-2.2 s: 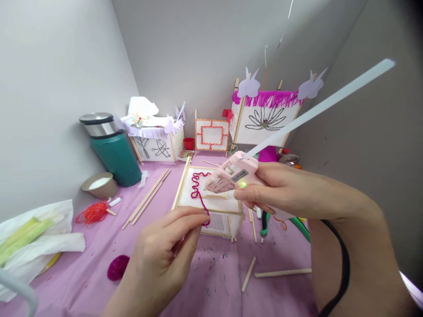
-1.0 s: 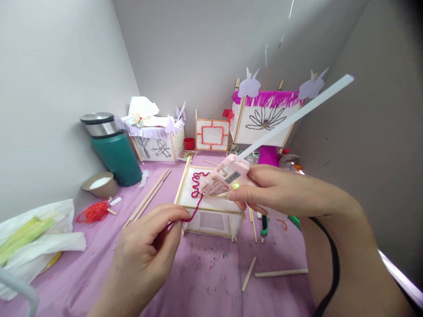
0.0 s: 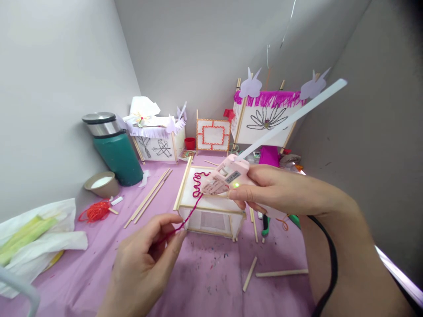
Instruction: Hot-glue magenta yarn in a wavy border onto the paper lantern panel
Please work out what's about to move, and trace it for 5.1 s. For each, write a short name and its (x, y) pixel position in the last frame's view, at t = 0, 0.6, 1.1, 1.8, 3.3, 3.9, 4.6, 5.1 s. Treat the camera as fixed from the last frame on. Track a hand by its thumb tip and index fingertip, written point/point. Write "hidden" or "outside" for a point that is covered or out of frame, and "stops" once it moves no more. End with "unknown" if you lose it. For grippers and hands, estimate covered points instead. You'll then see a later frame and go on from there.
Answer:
pink hot glue gun: (229, 175) (235, 170) (238, 171) (235, 176) (243, 173) (240, 175) stops
magenta yarn: (186, 220) (188, 217) (205, 210) (202, 189) (203, 184) stops
left hand: (180, 232)/(181, 223) (182, 228)/(180, 230) (203, 218)/(208, 221) (198, 183)/(200, 187) (199, 177)/(198, 182) stops
right hand: (225, 192)/(249, 211) (233, 185)/(257, 200) (234, 190)/(262, 208) (232, 194)/(258, 212) (244, 192)/(269, 205) (239, 192)/(265, 206) (233, 192)/(255, 211) (237, 192)/(260, 208)

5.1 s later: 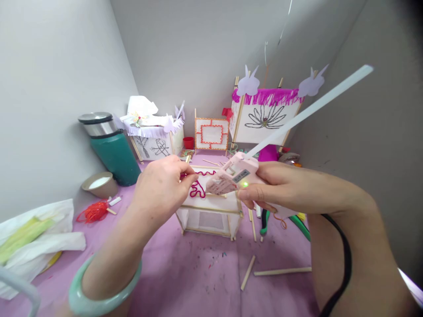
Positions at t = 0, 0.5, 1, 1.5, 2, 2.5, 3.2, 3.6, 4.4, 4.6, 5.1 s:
pink hot glue gun: (235, 173) (233, 175) (232, 174) (237, 172) (239, 176) (242, 165) (236, 175) stops
magenta yarn: (199, 183) (199, 183) (201, 186) (201, 188) (200, 188) (202, 189) (199, 208) (203, 214) (217, 213) stops
left hand: (193, 174)/(193, 179) (194, 175)/(194, 180) (195, 177)/(197, 183) (196, 181)/(197, 187) (195, 180)/(199, 185) (197, 194)/(202, 197) (202, 213)/(197, 200) (195, 231)/(200, 228) (211, 228)/(216, 226) stops
right hand: (233, 191)/(257, 207) (231, 193)/(254, 208) (232, 193)/(257, 209) (236, 189)/(258, 204) (241, 195)/(259, 202) (242, 185)/(266, 200) (235, 192)/(261, 206) (235, 192)/(262, 204) (236, 194)/(265, 205) stops

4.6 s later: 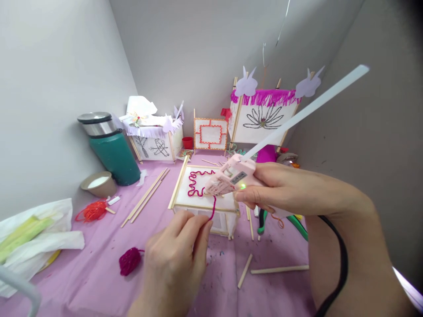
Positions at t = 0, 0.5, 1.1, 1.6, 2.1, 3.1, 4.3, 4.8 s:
pink hot glue gun: (233, 175) (234, 174) (236, 176) (239, 168) (236, 172) (236, 173) (239, 173) (252, 167)
magenta yarn: (213, 211) (213, 211) (212, 211) (203, 212) (199, 215) (201, 218) (206, 223) (212, 187)
left hand: (206, 225)/(210, 223) (204, 225)/(209, 223) (203, 225)/(208, 223) (197, 226)/(200, 229) (192, 229)/(193, 237) (195, 233)/(198, 240) (199, 243)/(204, 235) (203, 181)/(206, 187)
right hand: (232, 193)/(263, 203) (231, 191)/(262, 203) (234, 193)/(262, 204) (240, 187)/(262, 201) (234, 190)/(260, 203) (237, 191)/(261, 204) (241, 191)/(263, 204) (252, 188)/(270, 201)

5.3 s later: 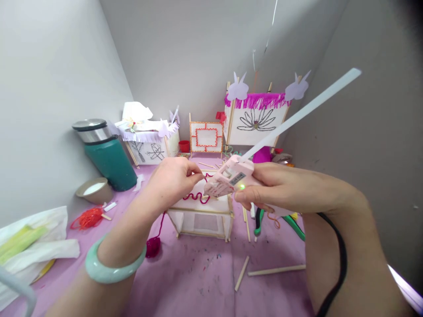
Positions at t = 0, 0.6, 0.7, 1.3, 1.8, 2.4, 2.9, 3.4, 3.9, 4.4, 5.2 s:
pink hot glue gun: (232, 176) (233, 176) (233, 176) (232, 177) (232, 177) (233, 177) (237, 175) (234, 177) (232, 177) (239, 173) (240, 169)
magenta yarn: (205, 180) (207, 176) (208, 176) (208, 177) (208, 177) (208, 177) (205, 178) (203, 177) (203, 178) (200, 182) (208, 202)
left hand: (200, 175)/(202, 177) (202, 170)/(204, 172) (202, 170)/(204, 172) (202, 171)/(205, 173) (202, 171)/(205, 174) (201, 172)/(203, 174) (197, 172)/(200, 176) (197, 170)/(198, 174) (196, 170)/(198, 174) (193, 174)/(196, 175) (196, 221)/(212, 213)
right hand: (233, 195)/(255, 204) (233, 194)/(254, 204) (233, 194)/(255, 204) (232, 195)/(256, 204) (234, 196)/(259, 205) (234, 196)/(260, 205) (241, 196)/(264, 205) (235, 196)/(257, 206) (233, 194)/(257, 205) (238, 192)/(260, 204) (239, 189)/(263, 201)

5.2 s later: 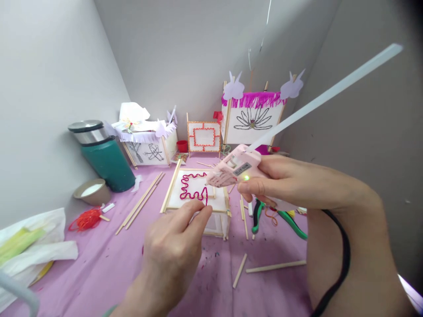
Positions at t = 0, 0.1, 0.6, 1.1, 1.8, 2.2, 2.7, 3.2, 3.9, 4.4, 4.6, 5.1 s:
pink hot glue gun: (237, 166) (238, 167) (233, 175) (232, 175) (234, 174) (234, 174) (234, 173) (239, 169) (233, 173) (236, 170) stops
magenta yarn: (206, 200) (208, 200) (208, 207) (211, 209) (212, 206) (212, 206) (211, 205) (206, 205) stops
left hand: (195, 219)/(211, 211) (195, 220)/(211, 210) (199, 225)/(214, 218) (203, 227)/(218, 220) (201, 225)/(216, 218) (198, 226)/(215, 218) (198, 225)/(215, 216) (194, 224)/(210, 216) (200, 224)/(210, 216) (199, 225)/(209, 214) (199, 224)/(208, 211) (202, 223)/(212, 211)

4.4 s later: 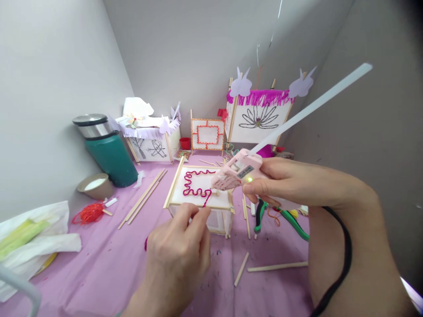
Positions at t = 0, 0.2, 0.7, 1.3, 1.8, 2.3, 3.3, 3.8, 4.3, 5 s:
left hand: (201, 223)/(211, 212) (201, 222)/(210, 209) (205, 221)/(215, 209) (206, 221)/(215, 207) (204, 219)/(213, 208) (209, 218)/(216, 210) (207, 218)/(215, 207) (208, 215)/(214, 209) (211, 218)/(217, 210) (214, 227)/(219, 206)

